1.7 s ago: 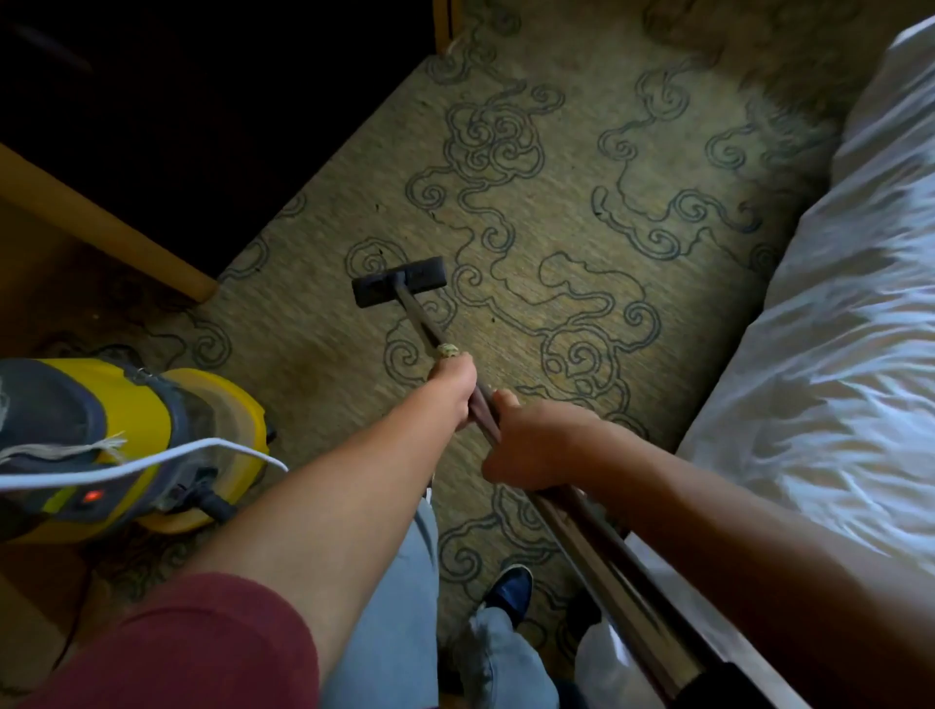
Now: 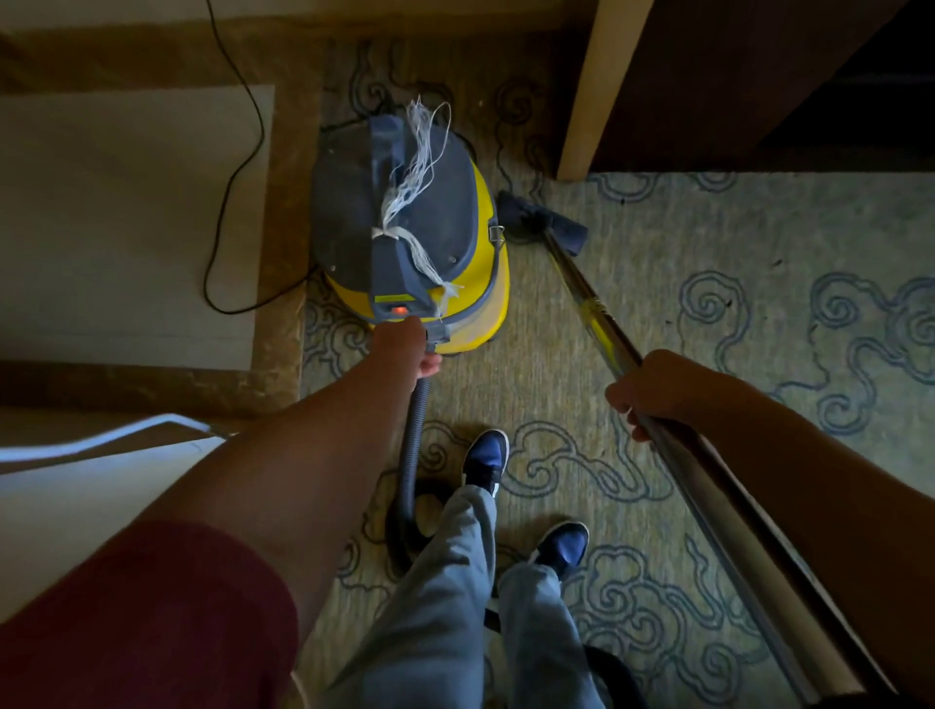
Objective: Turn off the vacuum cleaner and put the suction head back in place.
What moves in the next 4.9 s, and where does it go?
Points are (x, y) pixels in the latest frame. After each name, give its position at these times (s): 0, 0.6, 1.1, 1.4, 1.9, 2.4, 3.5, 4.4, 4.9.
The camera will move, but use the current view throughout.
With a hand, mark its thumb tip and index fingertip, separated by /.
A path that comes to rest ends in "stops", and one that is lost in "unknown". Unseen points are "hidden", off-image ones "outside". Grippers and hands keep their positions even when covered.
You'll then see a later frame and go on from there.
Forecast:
metal vacuum wand with black suction head: (640, 383) (609, 340) (618, 340) (636, 337) (612, 355) (560, 371) (560, 342) (637, 255) (647, 67)
left hand: (417, 327)/(429, 332) (389, 178)/(376, 220) (385, 270)/(373, 280) (385, 256)/(368, 276) (408, 315)/(354, 271) (401, 314)/(355, 267) (397, 315)/(352, 273) (368, 285)/(338, 256) (392, 110)/(365, 134)
right hand: (610, 404)/(625, 406) (579, 350)/(592, 347) (601, 351)/(602, 350) (624, 352)/(619, 347) (606, 372)/(600, 371) (543, 380)/(549, 386) (549, 355)/(546, 355) (577, 242)/(577, 250) (654, 148)/(618, 126)

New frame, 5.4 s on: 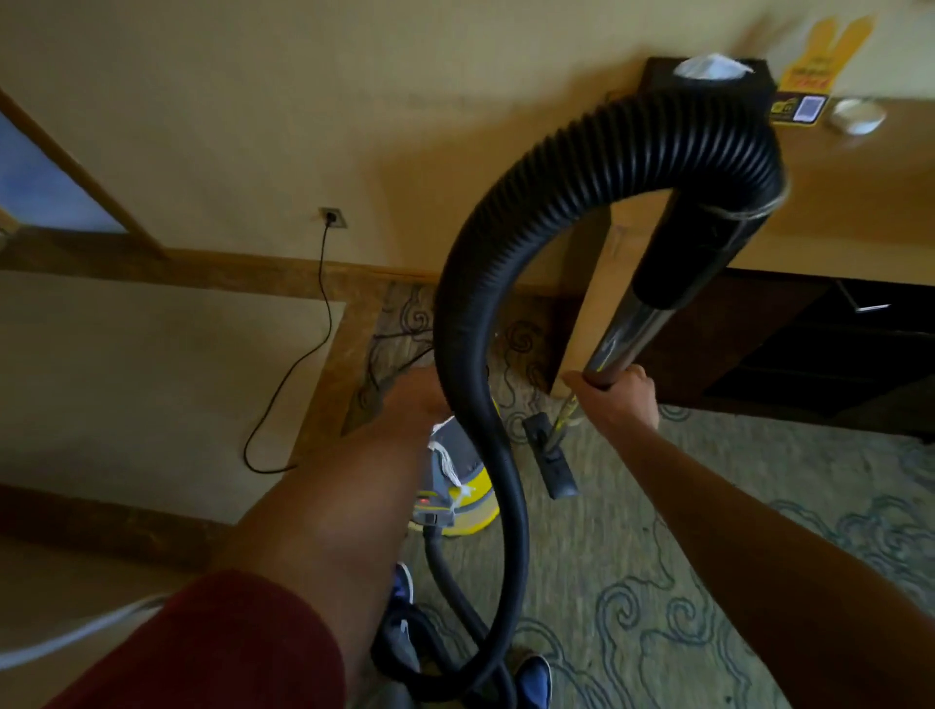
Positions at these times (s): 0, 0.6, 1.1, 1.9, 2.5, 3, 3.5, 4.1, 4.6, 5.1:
yellow and grey vacuum cleaner canister: (453, 460) (429, 429) (436, 434) (430, 429) (391, 318) (399, 265) (413, 253) stops
metal vacuum wand with black suction head: (606, 368) (549, 281) (537, 268) (518, 231) (507, 102) (540, 69) (552, 68) (537, 113) (541, 110) (558, 122)
left hand: (439, 386)/(438, 384) (415, 394)/(404, 401) (447, 407)/(430, 411) (413, 392)/(409, 403) (394, 279)/(391, 296) (410, 230)/(403, 241) (420, 212)/(414, 228) (425, 223)/(418, 234) (421, 216)/(415, 230) (419, 219)/(410, 235)
right hand: (565, 371)/(585, 387) (519, 277)/(535, 286) (516, 269)/(527, 267) (503, 237)/(514, 235) (484, 111)/(497, 98) (516, 70)/(531, 66) (534, 66)/(545, 64) (520, 105)/(531, 111) (525, 107)/(535, 110) (543, 125)/(553, 123)

